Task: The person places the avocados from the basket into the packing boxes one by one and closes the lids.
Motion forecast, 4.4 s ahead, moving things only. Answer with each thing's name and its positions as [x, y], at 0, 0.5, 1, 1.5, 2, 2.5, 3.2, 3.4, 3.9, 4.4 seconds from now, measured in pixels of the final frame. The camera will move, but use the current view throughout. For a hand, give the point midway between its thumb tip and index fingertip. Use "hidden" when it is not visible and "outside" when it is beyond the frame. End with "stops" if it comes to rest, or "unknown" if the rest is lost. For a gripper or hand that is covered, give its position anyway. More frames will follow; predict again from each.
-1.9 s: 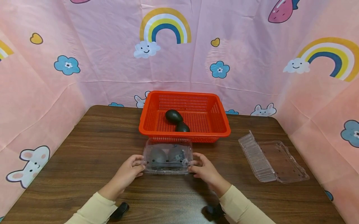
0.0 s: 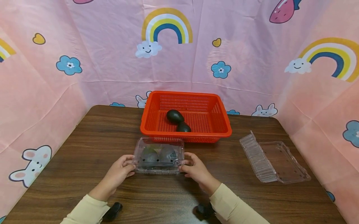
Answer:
left hand: [130, 161] [127, 161] [124, 161] [123, 161] [122, 158] [121, 151] [133, 146] [139, 146] [155, 148] [173, 149]
right hand: [176, 161] [173, 160] [171, 161] [170, 161] [176, 160] [183, 156] [197, 150] [203, 148] [220, 141] [239, 135]

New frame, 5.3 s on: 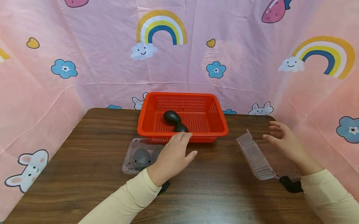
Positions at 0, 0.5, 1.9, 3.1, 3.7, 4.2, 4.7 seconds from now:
left hand: [188, 143] [199, 145] [212, 150] [211, 153] [212, 154] [214, 155] [216, 157]
right hand: [260, 128] [270, 132] [285, 157] unknown

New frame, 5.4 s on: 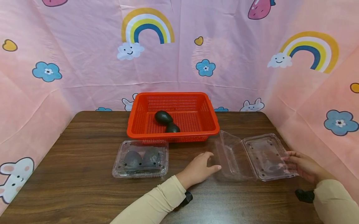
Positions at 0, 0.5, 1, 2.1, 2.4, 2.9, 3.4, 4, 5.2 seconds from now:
empty clear clamshell box: [252, 158] [252, 161] [249, 162] [239, 160] [237, 159] [233, 159] [230, 159] [228, 159] [225, 157]
left hand: [211, 161] [216, 169] [213, 169] [200, 166] [198, 166] [193, 167] [189, 168] [186, 169] [185, 168]

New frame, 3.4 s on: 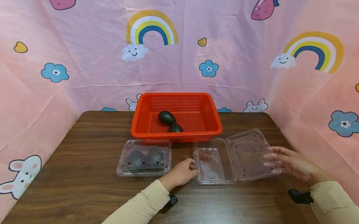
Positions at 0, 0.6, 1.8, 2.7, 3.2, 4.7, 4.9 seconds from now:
left hand: [192, 168] [189, 169] [188, 167] [187, 168] [173, 159] [146, 126] [146, 123]
right hand: [264, 152] [261, 151] [255, 145] [256, 145] stops

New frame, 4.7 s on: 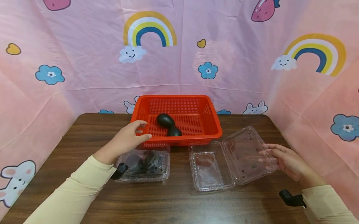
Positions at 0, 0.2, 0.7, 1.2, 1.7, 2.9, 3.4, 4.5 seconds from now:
left hand: [144, 129] [143, 127] [144, 119] [147, 111] [150, 106] [160, 106] [165, 110] [169, 118]

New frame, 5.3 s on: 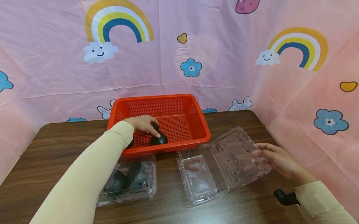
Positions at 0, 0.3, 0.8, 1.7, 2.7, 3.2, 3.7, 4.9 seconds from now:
dark green avocado: [159, 139] [159, 139] [160, 138] [162, 138] [162, 137] [162, 130] [163, 120] [167, 123]
left hand: [154, 130] [156, 131] [156, 133] [157, 137] [156, 136] [155, 129] [156, 119] [161, 123]

